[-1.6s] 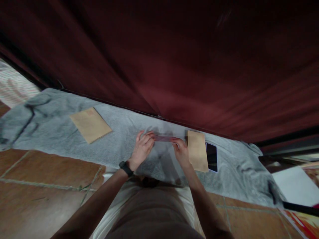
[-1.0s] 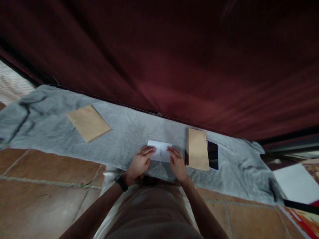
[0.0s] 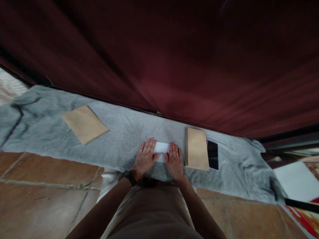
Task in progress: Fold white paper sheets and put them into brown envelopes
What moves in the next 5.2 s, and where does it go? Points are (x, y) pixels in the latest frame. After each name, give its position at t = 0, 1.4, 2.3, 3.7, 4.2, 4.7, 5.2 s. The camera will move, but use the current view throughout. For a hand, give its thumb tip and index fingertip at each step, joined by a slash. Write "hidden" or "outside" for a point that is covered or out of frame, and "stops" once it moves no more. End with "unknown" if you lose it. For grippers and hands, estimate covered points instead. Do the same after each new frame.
left hand: (158, 154)/(156, 142) (151, 152)/(150, 141) (144, 161)/(153, 155) (160, 158)/(166, 147) (158, 158)/(163, 148) (153, 157)/(155, 147) (91, 137)/(84, 133)
right hand: (166, 155)/(170, 145) (170, 147)/(166, 145) (169, 163)/(163, 157) (158, 156)/(160, 145) (160, 158)/(162, 147) (166, 155)/(166, 145) (167, 152)/(166, 144)

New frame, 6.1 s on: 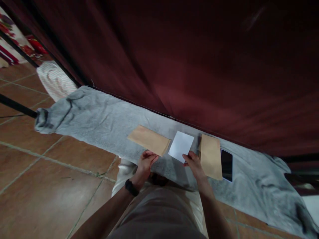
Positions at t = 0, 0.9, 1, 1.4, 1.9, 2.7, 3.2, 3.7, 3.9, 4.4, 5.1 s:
white paper sheet: (181, 147) (185, 147) (185, 146) (184, 145) (187, 145) (188, 145) (186, 148) (181, 146) hidden hidden hidden
brown envelope: (149, 140) (151, 140) (151, 141) (154, 144) (157, 146) (160, 147) stops
left hand: (156, 154)/(151, 154) (156, 154)/(166, 136) (156, 154)/(166, 136) (161, 157)/(169, 138) (166, 159)/(171, 137) (171, 157)/(175, 137) (170, 159)/(175, 138) (171, 160)/(179, 141) (170, 160)/(180, 143) (168, 160)/(175, 145) (160, 156)/(170, 149)
right hand: (183, 155)/(184, 157) (187, 154)/(185, 154) (187, 153)/(184, 153) (186, 153)/(184, 155) (185, 152)/(184, 153) (184, 152)/(184, 151) (199, 152)/(197, 150) (180, 155)/(179, 153) (179, 156)/(177, 156) (177, 156)/(175, 157) (178, 156)/(179, 152)

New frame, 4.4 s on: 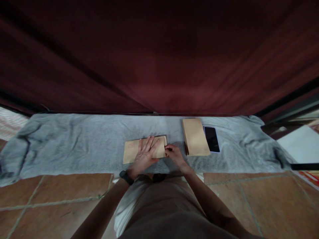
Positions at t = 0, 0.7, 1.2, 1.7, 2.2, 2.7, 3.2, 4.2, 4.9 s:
brown envelope: (145, 149) (145, 149) (149, 139) stops
left hand: (157, 157)/(158, 141) (148, 157)/(155, 146) (141, 151)/(153, 144) (154, 154)/(156, 148) (154, 161)/(160, 154) (149, 130)/(149, 123) (158, 146)/(160, 139) (159, 165)/(159, 153) (156, 156)/(159, 150)
right hand: (164, 150)/(163, 151) (165, 150)/(165, 146) (159, 160)/(158, 158) (166, 149)/(164, 144) (159, 159)/(157, 148) (158, 159)/(157, 147) (162, 156)/(159, 145) (158, 160)/(154, 149) (165, 143)/(161, 141)

